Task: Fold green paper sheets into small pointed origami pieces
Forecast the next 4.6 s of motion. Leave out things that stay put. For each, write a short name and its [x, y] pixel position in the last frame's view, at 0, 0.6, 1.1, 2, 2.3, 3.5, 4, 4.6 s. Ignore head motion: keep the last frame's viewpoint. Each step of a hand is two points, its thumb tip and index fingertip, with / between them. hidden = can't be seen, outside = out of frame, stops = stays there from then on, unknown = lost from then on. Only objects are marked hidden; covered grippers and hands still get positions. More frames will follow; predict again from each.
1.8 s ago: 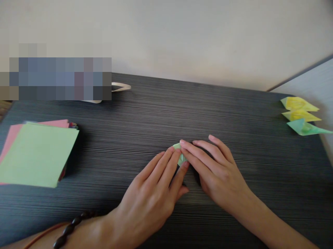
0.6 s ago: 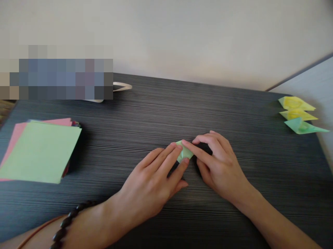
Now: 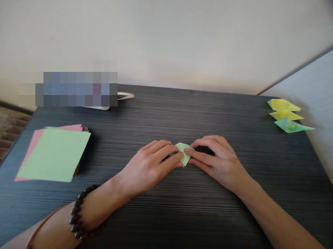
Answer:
left hand: [179, 165]/[182, 159] [173, 159]/[180, 153] [175, 154]/[174, 154] [174, 152]/[176, 146] [173, 152]/[181, 150] [172, 153]/[185, 149] [173, 153]/[185, 145] [177, 155]/[182, 148]
right hand: [192, 160]/[186, 152] [192, 158]/[188, 155] [193, 152]/[193, 153] [190, 150]/[198, 148] [189, 150]/[196, 150] [188, 153]/[194, 151] [195, 150]/[192, 148] [193, 157]/[185, 150]

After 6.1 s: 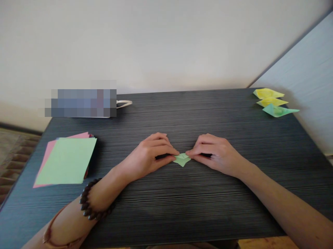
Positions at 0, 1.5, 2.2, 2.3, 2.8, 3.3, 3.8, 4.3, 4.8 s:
small folded light green origami paper: [182, 158] [180, 158] [183, 157] [183, 157] [183, 158] [184, 157] [180, 156] [182, 149] [182, 150]
left hand: [175, 159]/[180, 155] [185, 162]/[173, 158] [183, 162]/[169, 161] [183, 163]/[169, 161] [183, 163]/[178, 158] [183, 163]/[177, 158] [182, 160]/[177, 154] [176, 149]/[181, 150] [180, 156]/[181, 151]
right hand: [192, 157]/[188, 158] [185, 152]/[189, 154] [192, 150]/[189, 153] [193, 150]/[189, 153] [186, 152]/[188, 148] [193, 150]/[188, 147] [187, 156]/[187, 154] [192, 149]/[191, 152] [191, 149]/[195, 155]

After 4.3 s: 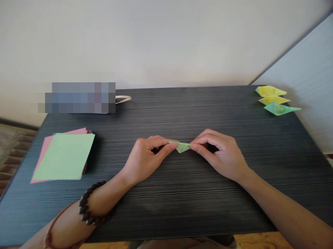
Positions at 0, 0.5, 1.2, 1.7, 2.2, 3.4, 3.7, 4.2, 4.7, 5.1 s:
small folded light green origami paper: [182, 147] [181, 147] [180, 154] [185, 153] [184, 155] [182, 154] [182, 151] [182, 143] [185, 156] [185, 162]
left hand: [176, 147]/[180, 148] [180, 153]/[181, 148] [179, 151]/[179, 156] [178, 150]/[182, 158] [180, 152]/[180, 155] [178, 150]/[181, 158] [181, 154]/[183, 144] [177, 146]/[177, 143] [181, 155]/[181, 154] [182, 159]/[180, 160]
right hand: [192, 146]/[191, 149] [191, 147]/[194, 153] [188, 154]/[186, 159] [195, 149]/[199, 159] [192, 151]/[196, 161] [194, 151]/[200, 162] [193, 149]/[200, 159] [188, 159]/[193, 164] [186, 161]/[192, 167] [189, 157]/[197, 167]

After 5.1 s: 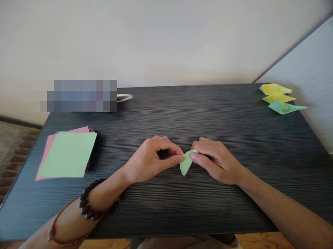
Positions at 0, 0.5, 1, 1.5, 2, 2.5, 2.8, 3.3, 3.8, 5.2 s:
small folded light green origami paper: [187, 161] [186, 161] [185, 150] [186, 149] [188, 148] [187, 153] [181, 150] stops
left hand: [184, 158]/[182, 159] [184, 157]/[185, 156] [185, 160]/[178, 169] [182, 150]/[179, 141] [186, 159]/[187, 144] [180, 157]/[189, 145] [176, 152]/[180, 146] [176, 153]/[181, 143] [178, 152]/[181, 141] [179, 149]/[178, 148]
right hand: [191, 156]/[199, 166] [194, 149]/[203, 161] [193, 145]/[199, 157] [190, 156]/[190, 156] [190, 155]/[190, 155] [191, 155]/[197, 163] [191, 153]/[191, 152] [189, 152]/[189, 152] [193, 151]/[191, 154] [190, 150]/[192, 151]

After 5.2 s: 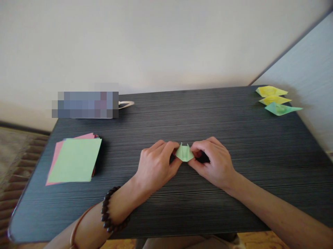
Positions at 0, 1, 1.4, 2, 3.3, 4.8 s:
left hand: [179, 152]/[178, 151] [176, 154]/[180, 147] [178, 155]/[181, 147] [177, 153]/[183, 146] [180, 156]/[180, 159] [182, 159]/[180, 158]

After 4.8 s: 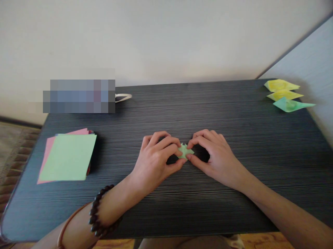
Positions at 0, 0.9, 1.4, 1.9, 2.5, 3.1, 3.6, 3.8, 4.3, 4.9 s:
small folded light green origami paper: [184, 151] [184, 152] [182, 152] [186, 146] [187, 135] [184, 141] [185, 148] [186, 151] [187, 156] [182, 153]
left hand: [183, 157]/[181, 156] [184, 158]/[181, 148] [185, 158]/[181, 142] [186, 153]/[185, 141] [190, 143]/[191, 151] [188, 151]/[184, 152] [191, 158]/[188, 165] [191, 163]/[186, 165] [192, 164]/[191, 175] [191, 162]/[190, 171]
right hand: [190, 154]/[189, 149] [192, 154]/[186, 148] [194, 150]/[188, 142] [193, 147]/[194, 147] [192, 131]/[190, 134] [188, 142]/[188, 144] [187, 150]/[188, 152] [190, 146]/[188, 149] [188, 152]/[187, 157] [188, 153]/[185, 150]

